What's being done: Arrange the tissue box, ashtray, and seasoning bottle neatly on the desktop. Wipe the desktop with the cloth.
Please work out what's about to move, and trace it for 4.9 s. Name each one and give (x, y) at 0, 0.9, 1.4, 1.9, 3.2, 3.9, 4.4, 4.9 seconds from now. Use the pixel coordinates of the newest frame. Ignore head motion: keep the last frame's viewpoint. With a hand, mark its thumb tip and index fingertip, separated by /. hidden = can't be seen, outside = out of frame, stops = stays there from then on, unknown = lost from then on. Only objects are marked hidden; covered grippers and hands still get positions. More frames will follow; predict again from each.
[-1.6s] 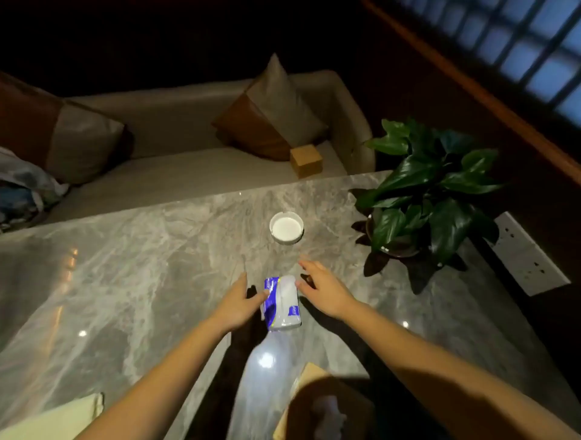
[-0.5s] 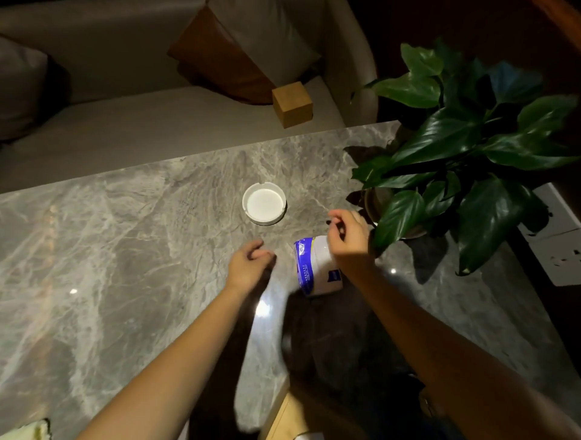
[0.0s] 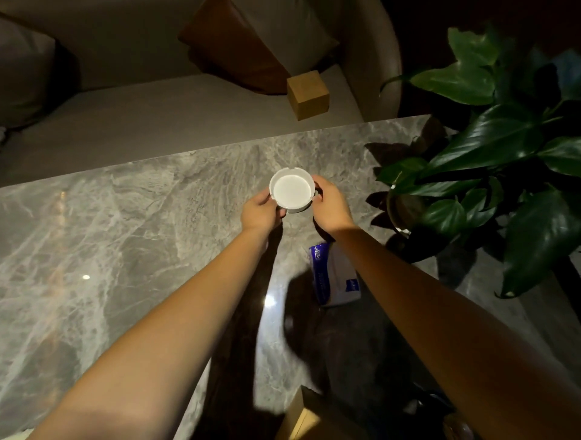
dark seasoning bottle with wooden cap: hidden hidden outside (472, 420) outside hidden hidden hidden
left hand: (274, 202)/(279, 188) (320, 272)/(301, 230) (449, 400)/(451, 409) (471, 404)/(458, 393) (192, 391)/(160, 330) outside outside outside
right hand: (321, 201)/(307, 181) (339, 251)/(342, 210) (473, 381)/(460, 367) (483, 393)/(466, 401) (217, 361)/(230, 293) outside outside outside

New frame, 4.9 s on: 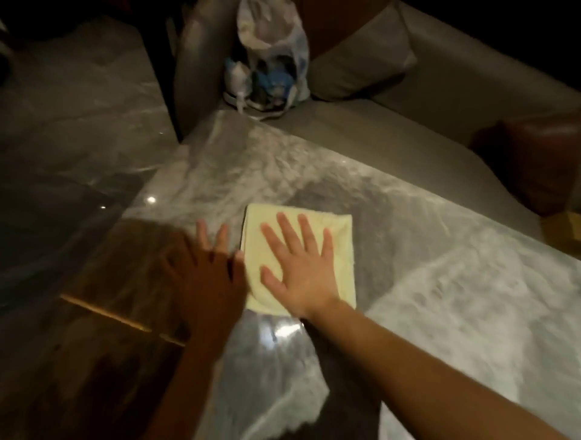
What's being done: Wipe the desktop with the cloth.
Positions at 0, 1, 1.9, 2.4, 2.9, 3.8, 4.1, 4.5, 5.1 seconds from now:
pale yellow cloth: (299, 261) (380, 435) (388, 190) outside (436, 357) (481, 258) (493, 378) (507, 418) (522, 254)
left hand: (234, 254)/(220, 230) (268, 274)/(258, 241) (326, 255)/(319, 222) (341, 266)/(334, 233) (427, 293)/(423, 263) (468, 269)/(446, 230) (472, 290)/(465, 256) (482, 296)/(480, 266) (473, 294)/(466, 264)
right hand: (261, 265)/(265, 224) outside/(351, 404) (372, 181)/(375, 156) outside/(365, 407) (417, 360)/(428, 317) (475, 270)/(475, 238) (483, 404)/(488, 357) (502, 402)/(508, 363) (521, 240)/(530, 220)

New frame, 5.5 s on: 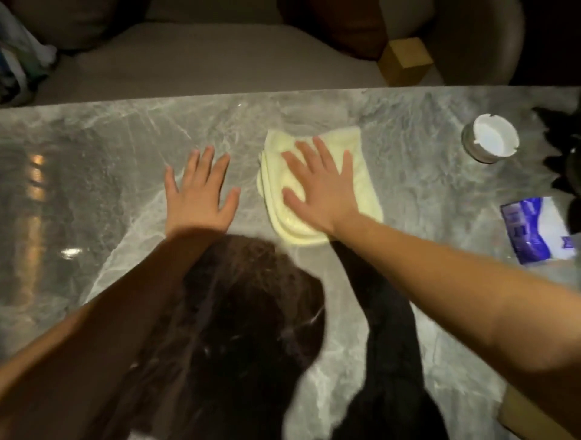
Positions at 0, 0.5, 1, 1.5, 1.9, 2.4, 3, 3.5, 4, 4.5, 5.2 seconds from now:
pale yellow cloth: (318, 185) (356, 397) (380, 258) (399, 112) (402, 153) (359, 383) (375, 249) (353, 243) (331, 237) (288, 420) (216, 126)
left hand: (235, 188)/(224, 156) (290, 206)/(283, 170) (312, 175)/(307, 147) (313, 175)/(307, 147) (317, 176)/(311, 148) (322, 237)/(333, 210) (286, 205)/(278, 187) unknown
right hand: (286, 190)/(288, 155) (314, 426)/(314, 346) (345, 246)/(347, 208) (381, 101)/(389, 78) (375, 147)/(386, 120) (323, 371)/(340, 325) (346, 238)/(360, 208) unknown

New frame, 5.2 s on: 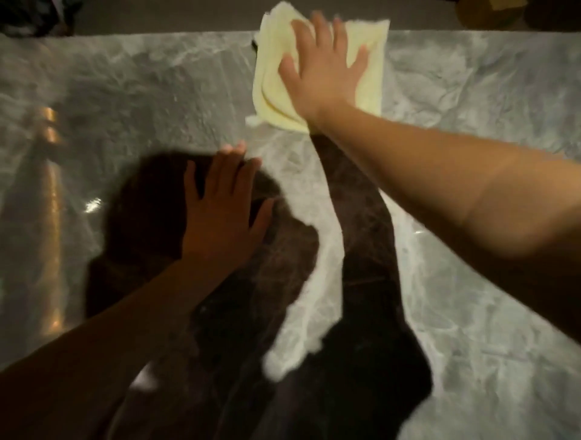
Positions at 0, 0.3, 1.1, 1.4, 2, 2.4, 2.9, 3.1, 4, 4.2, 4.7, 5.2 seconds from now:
pale yellow cloth: (318, 71) (310, 52) (336, 398) (311, 393) (122, 159) (70, 76) (145, 278) (207, 374) outside outside outside outside
left hand: (269, 200)/(253, 160) (269, 200)/(256, 160) (262, 350)/(276, 282) (92, 305)/(74, 249) (86, 290)/(53, 246) (85, 296)/(50, 250) (42, 299)/(25, 261) (91, 381)/(47, 343) outside outside outside outside
right hand: (292, 59)/(300, 25) (284, 38)/(291, 4) (291, 414)/(280, 360) (268, 414)/(256, 356) (78, 188)/(66, 132) (28, 108)/(17, 50) (114, 329)/(85, 272) (187, 434)/(141, 382) outside outside outside outside

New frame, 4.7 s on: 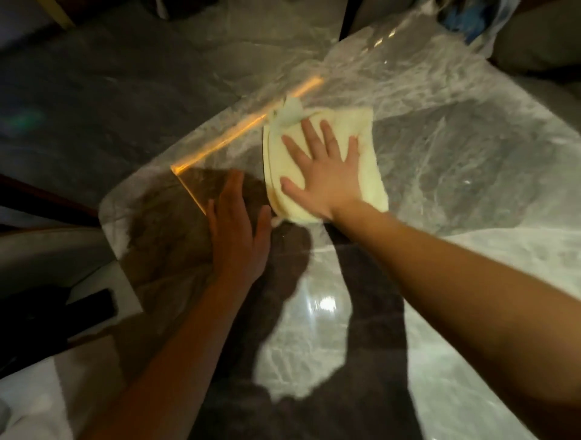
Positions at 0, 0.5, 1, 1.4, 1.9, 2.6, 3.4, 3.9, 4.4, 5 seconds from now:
pale yellow cloth: (324, 163) (394, 432) (286, 278) (210, 153) (183, 245) (303, 404) (256, 170) (274, 366) outside (389, 185)
left hand: (266, 205)/(240, 172) (243, 255)/(231, 222) (179, 233)/(174, 206) (166, 227)/(155, 200) (144, 257)/(126, 219) (201, 249)/(200, 215) (197, 254)/(198, 218) (204, 255)/(209, 222) (304, 279)/(315, 243) (304, 255)/(314, 226)
right hand: (283, 177)/(288, 134) outside/(332, 407) (242, 299)/(247, 254) (164, 166)/(170, 129) (139, 296)/(119, 241) (254, 437)/(246, 377) (214, 181)/(224, 142) (225, 396)/(228, 340) outside/(339, 399) (347, 192)/(362, 157)

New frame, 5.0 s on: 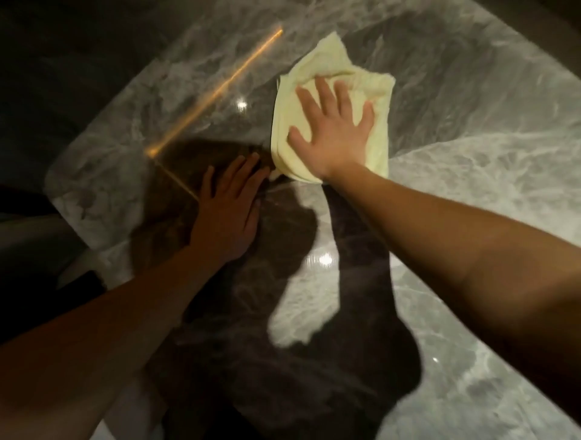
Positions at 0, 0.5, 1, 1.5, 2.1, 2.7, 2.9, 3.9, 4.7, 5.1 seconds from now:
pale yellow cloth: (332, 116) (346, 208) (325, 423) (388, 333) (516, 169) (402, 380) outside (567, 335) (515, 327) outside
left hand: (258, 199)/(264, 170) (259, 201)/(265, 173) (371, 264)/(395, 230) (373, 250)/(384, 227) (371, 252)/(386, 225) (375, 264)/(389, 242) (431, 327)/(448, 306) (488, 303)/(487, 263) (507, 303)/(491, 269) (476, 312)/(492, 291)
right hand: (291, 130)/(302, 91) (302, 225)/(313, 182) (280, 415)/(305, 368) (342, 316)/(375, 285) (477, 153)/(510, 132) (356, 368)/(384, 330) outside/(362, 413) (518, 316)/(548, 290) (465, 313)/(486, 280) outside

